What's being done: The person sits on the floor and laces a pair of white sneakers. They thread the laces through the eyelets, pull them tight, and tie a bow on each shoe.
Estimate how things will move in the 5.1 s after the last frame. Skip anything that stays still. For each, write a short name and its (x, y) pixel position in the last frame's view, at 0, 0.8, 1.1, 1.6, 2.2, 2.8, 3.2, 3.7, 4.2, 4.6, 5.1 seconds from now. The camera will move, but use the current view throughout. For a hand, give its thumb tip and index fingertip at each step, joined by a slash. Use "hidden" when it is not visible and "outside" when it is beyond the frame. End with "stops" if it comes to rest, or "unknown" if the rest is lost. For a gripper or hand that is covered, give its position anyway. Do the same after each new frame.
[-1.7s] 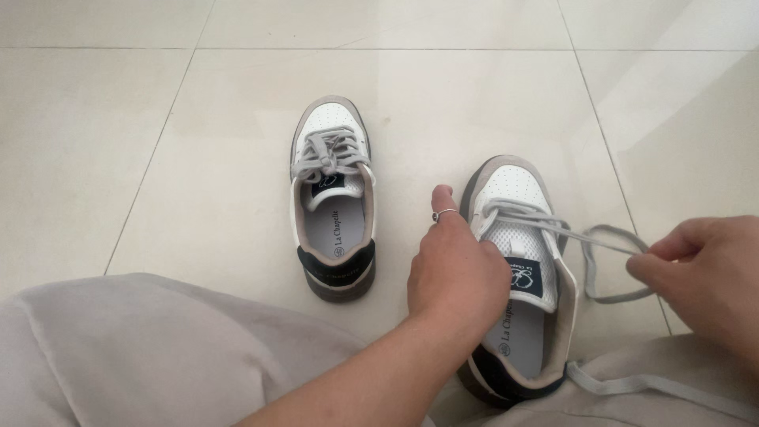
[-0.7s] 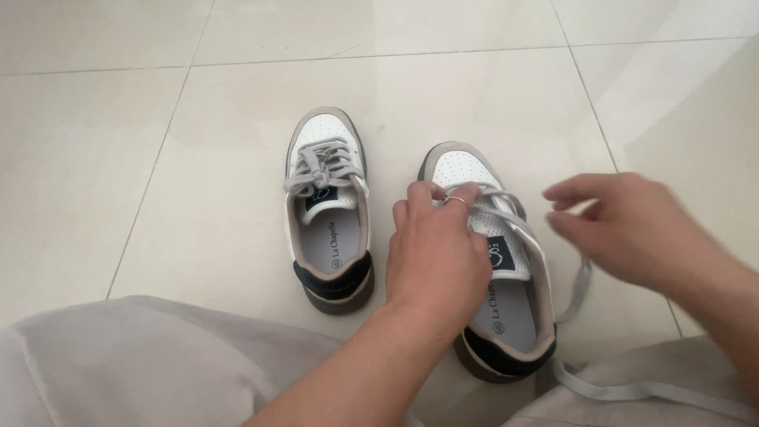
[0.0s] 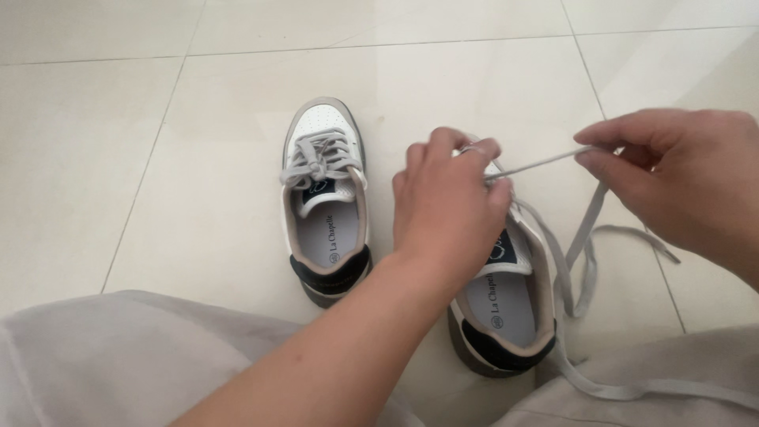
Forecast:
white sneaker: (498, 253) (498, 253) (498, 253) (498, 253) (499, 250) (503, 259) (512, 264) (511, 267) (485, 268) (482, 267) (494, 275)
gray shoelace: (540, 166) (516, 82) (518, 75) (571, 199) (547, 202) (517, 175) (519, 173) (515, 172) (478, 218) (462, 216) (496, 203)
left hand: (507, 188)/(496, 152) (450, 66)/(449, 68) (443, 61)/(441, 62) (505, 153)/(481, 104) (533, 252)/(521, 242) (510, 213)/(505, 198) (520, 213)/(510, 196) (502, 224)/(500, 204) (397, 242)/(393, 238) (276, 251)/(268, 258) (478, 237)/(483, 218)
right hand: (589, 164)/(594, 147) (686, 167)/(693, 176) (709, 201)/(716, 226) (716, 132)/(694, 136) (594, 165)/(575, 172) (549, 171)/(539, 179) (533, 184)/(526, 191) (507, 197)/(513, 197) (496, 203)/(509, 195) (499, 204)/(512, 190) (505, 192)/(501, 215)

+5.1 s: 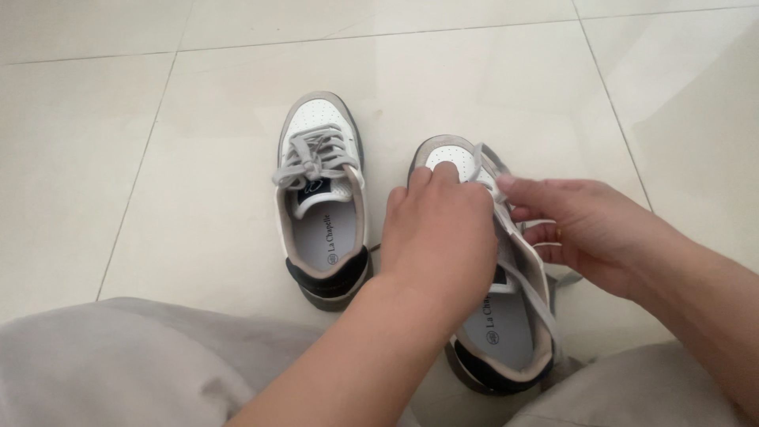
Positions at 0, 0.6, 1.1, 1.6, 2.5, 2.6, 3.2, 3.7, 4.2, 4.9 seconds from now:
white sneaker: (492, 270) (486, 271) (480, 267) (491, 274) (494, 256) (492, 254) (486, 249) (492, 249) (493, 255) (498, 258)
gray shoelace: (492, 196) (480, 216) (476, 226) (497, 199) (482, 212) (482, 210) (484, 209) (490, 205) (492, 206) (501, 209)
left hand: (474, 232)/(480, 212) (443, 304)/(442, 294) (396, 356)/(363, 364) (469, 219)/(472, 213) (461, 194)/(433, 196) (468, 193)/(430, 178) (437, 214)/(442, 196) (459, 222)/(463, 174) (452, 222)/(457, 212) (476, 227)/(505, 191)
right hand: (503, 183)/(499, 208) (499, 232)/(512, 225) (505, 229)/(520, 239) (507, 223)/(522, 237) (521, 202)/(538, 216) (520, 197)/(538, 211) (538, 204)/(551, 213) (507, 197)/(516, 171) (516, 211)/(532, 194) (524, 199)/(533, 200)

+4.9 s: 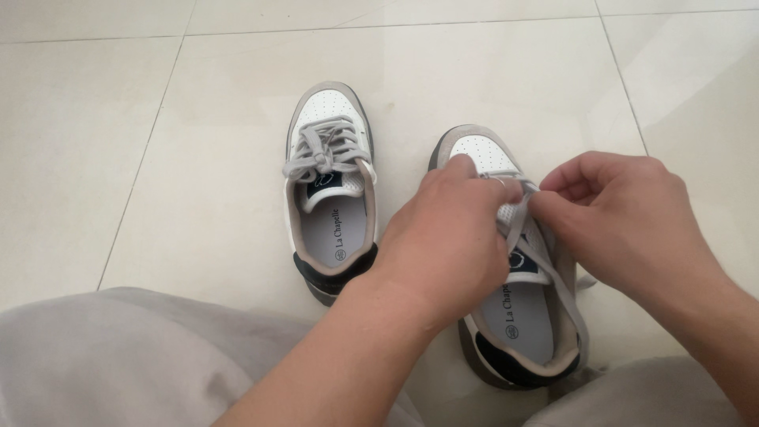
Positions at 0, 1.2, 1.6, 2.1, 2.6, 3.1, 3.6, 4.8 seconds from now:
gray shoelace: (518, 208) (498, 203) (502, 200) (499, 191) (505, 183) (510, 191) (506, 189) (565, 152)
left hand: (494, 224)/(524, 189) (473, 230)/(448, 209) (481, 209)/(460, 183) (466, 197)/(474, 179) (468, 166)/(467, 158) (443, 200)/(444, 205) (419, 187)/(404, 205) (412, 204)/(424, 205)
right hand: (541, 199)/(550, 200) (545, 197)/(556, 199) (505, 236)/(528, 223) (532, 213)/(540, 214) (542, 191)/(549, 199) (601, 207)/(598, 202) (577, 224)/(597, 193) outside

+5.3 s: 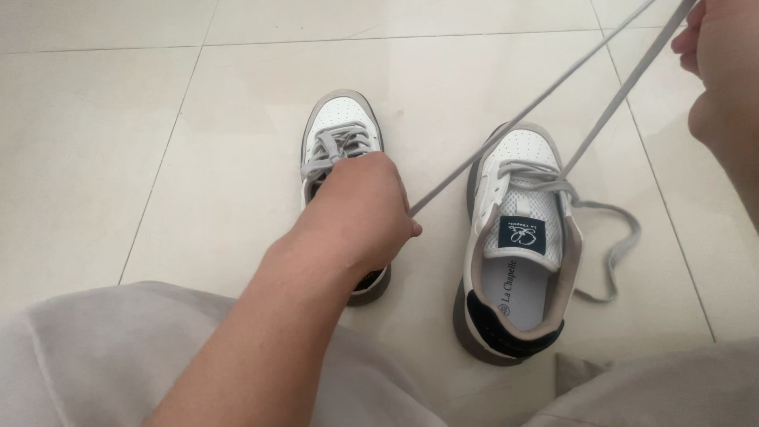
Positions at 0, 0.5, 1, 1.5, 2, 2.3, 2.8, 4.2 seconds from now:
gray shoelace: (572, 164) (533, 164) (521, 156) (521, 153) (520, 161) (529, 177) (541, 196) (543, 227)
left hand: (417, 231)/(395, 227) (483, 182)/(480, 196) (489, 173)/(484, 194) (516, 184)/(504, 192) (526, 214)/(516, 191) (512, 203)/(505, 182) (502, 204)/(489, 175) (507, 206)/(487, 172)
right hand: outside/(698, 24) (533, 67)/(533, 35) (536, 215)/(534, 204) (517, 204)/(517, 191) (520, 207)/(524, 205) (559, 216)/(567, 221) (671, 232)/(685, 229) (723, 333)/(726, 343)

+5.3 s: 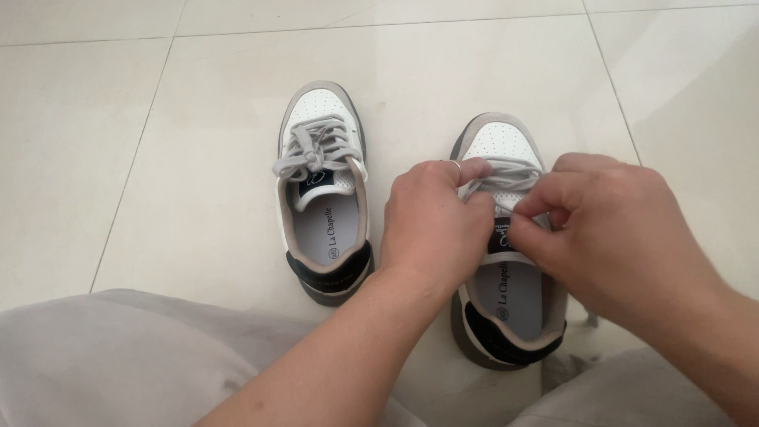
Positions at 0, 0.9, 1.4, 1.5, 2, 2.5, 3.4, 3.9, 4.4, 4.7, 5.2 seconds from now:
white sneaker: (504, 238) (510, 240) (509, 239) (509, 240) (518, 244) stops
gray shoelace: (508, 190) (518, 187) (520, 185) (521, 187) (551, 187) (572, 176) (586, 139) (645, 69) (654, 68) (557, 79) (554, 77)
left hand: (476, 201)/(484, 169) (503, 198)/(499, 161) (497, 199)/(503, 161) (498, 193)/(507, 164) (512, 187)/(519, 183) (540, 165)/(542, 168) (523, 126)/(518, 140) (588, 45)/(560, 66) outside/(594, 9) outside outside/(457, 4)
right hand: (519, 225)/(533, 223) (555, 197)/(554, 200) (559, 206)/(575, 212) (566, 205)/(573, 198) (607, 210)/(623, 203) (615, 217)/(619, 200) (667, 179)/(676, 181) (713, 118)/(728, 116) (686, 155)/(697, 161) (672, 206)/(682, 212) (596, 189)/(597, 197)

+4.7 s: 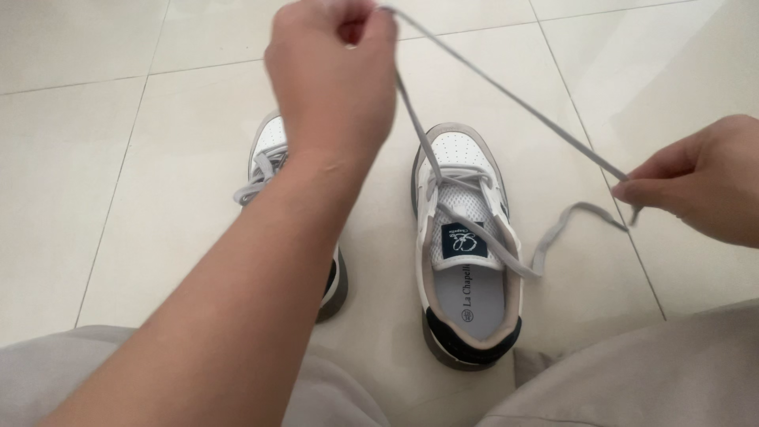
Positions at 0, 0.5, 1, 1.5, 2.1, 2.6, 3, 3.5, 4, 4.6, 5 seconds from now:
gray shoelace: (498, 89) (493, 88) (512, 251) (493, 194) (497, 189) (489, 185) (491, 188) (450, 197) (455, 203) (476, 204) (464, 227)
left hand: (380, 9)/(385, 20) outside/(395, 30) (643, 22)/(638, 37) (473, 183)/(466, 183) (500, 230)/(487, 199) (494, 215)/(492, 205) (485, 215)/(487, 218) (243, 198)/(235, 209) (304, 157)/(293, 131) (463, 217)/(462, 218) (428, 272)/(420, 266)
right hand: (627, 198)/(637, 203) (548, 188)/(552, 195) (525, 172)/(525, 187) (515, 177)/(522, 191) (510, 188)/(520, 196) (495, 187)/(501, 206) (497, 200)/(501, 214) (504, 195)/(500, 204) (503, 198)/(500, 202) stops

